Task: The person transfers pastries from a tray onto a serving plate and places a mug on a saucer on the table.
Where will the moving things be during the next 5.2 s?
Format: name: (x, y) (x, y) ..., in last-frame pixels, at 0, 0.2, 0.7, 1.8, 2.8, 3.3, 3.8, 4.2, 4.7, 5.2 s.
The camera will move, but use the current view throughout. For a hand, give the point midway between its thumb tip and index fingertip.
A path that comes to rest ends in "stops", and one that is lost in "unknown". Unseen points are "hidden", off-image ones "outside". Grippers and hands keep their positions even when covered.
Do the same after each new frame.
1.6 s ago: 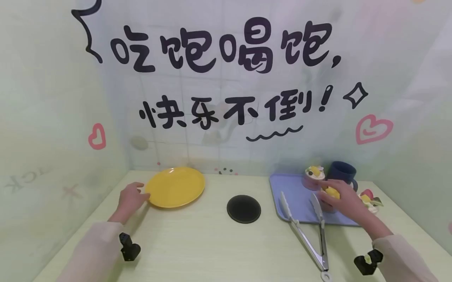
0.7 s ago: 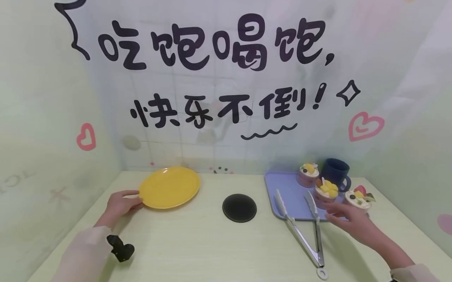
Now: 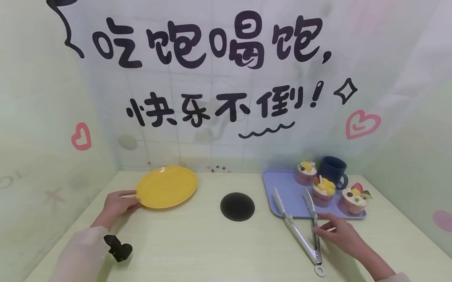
metal tongs with white tips: (303, 227) (303, 227) (303, 227) (304, 227) (309, 221) (311, 219) (312, 219) (312, 218) (316, 213) (319, 211)
right hand: (309, 222) (307, 220) (302, 219) (299, 221) (307, 219) (309, 219) (307, 219) (308, 218) (311, 213) (315, 211)

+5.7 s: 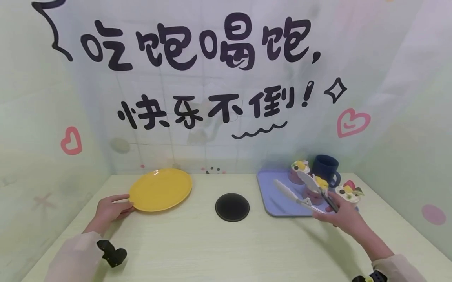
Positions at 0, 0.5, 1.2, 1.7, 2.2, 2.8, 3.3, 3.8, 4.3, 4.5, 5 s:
metal tongs with white tips: (317, 202) (323, 196) (331, 197) (334, 198) (334, 199) (332, 201) (332, 203) (331, 206) (331, 209) stops
right hand: (312, 203) (319, 200) (330, 198) (333, 200) (332, 199) (330, 203) (329, 205) (329, 208) stops

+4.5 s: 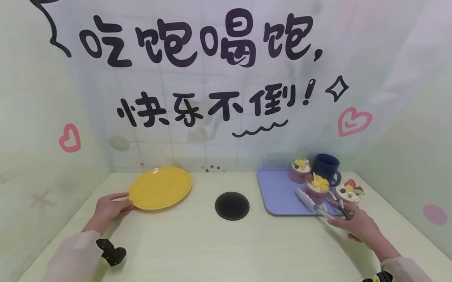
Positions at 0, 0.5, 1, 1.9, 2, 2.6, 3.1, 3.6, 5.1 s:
metal tongs with white tips: (332, 208) (334, 209) (335, 209) (334, 209) (334, 210) (330, 204) (326, 202) (321, 198) (306, 182)
pink pastry cup with yellow mango topping: (317, 189) (317, 188) (318, 189) (316, 189) (315, 189) (310, 184) (305, 182) (301, 179) (287, 164)
right hand: (328, 210) (329, 210) (331, 212) (331, 212) (331, 212) (327, 208) (323, 206) (318, 203) (304, 187)

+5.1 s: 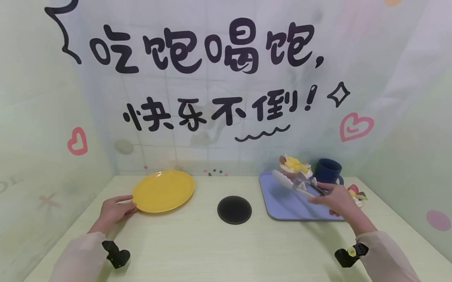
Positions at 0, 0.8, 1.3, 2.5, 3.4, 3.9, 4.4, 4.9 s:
metal tongs with white tips: (308, 186) (297, 179) (293, 177) (271, 174) (253, 177) (245, 177) (238, 176) (228, 178)
pink pastry cup with yellow mango topping: (290, 168) (279, 162) (274, 160) (253, 158) (234, 160) (226, 161) (219, 161) (209, 164)
right hand: (306, 191) (294, 185) (290, 182) (269, 177) (250, 179) (242, 180) (235, 179) (225, 181)

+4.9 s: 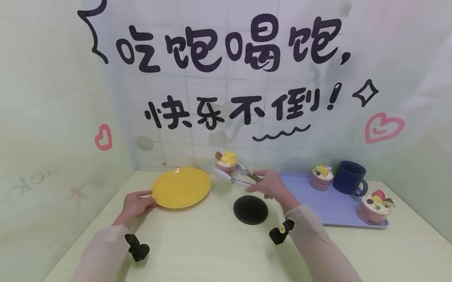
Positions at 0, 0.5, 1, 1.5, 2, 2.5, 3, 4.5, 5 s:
metal tongs with white tips: (245, 178) (236, 180) (230, 185) (222, 186) (213, 189) (203, 191) (197, 193) (187, 191) (187, 190)
pink pastry cup with yellow mango topping: (226, 163) (217, 166) (210, 171) (203, 174) (194, 178) (185, 181) (178, 183) (169, 181) (171, 179)
right hand: (242, 180) (233, 183) (227, 187) (220, 187) (211, 190) (202, 193) (196, 195) (184, 193) (183, 192)

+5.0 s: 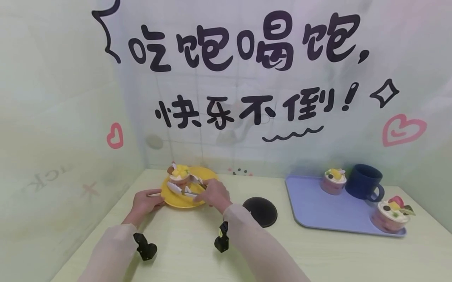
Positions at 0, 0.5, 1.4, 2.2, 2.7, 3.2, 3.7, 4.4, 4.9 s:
metal tongs with white tips: (195, 189) (195, 190) (198, 190) (204, 192) (210, 188) (217, 187) (223, 187) (235, 187) (243, 186)
right hand: (192, 191) (192, 191) (196, 192) (203, 193) (209, 190) (215, 189) (222, 191) (235, 189) (243, 188)

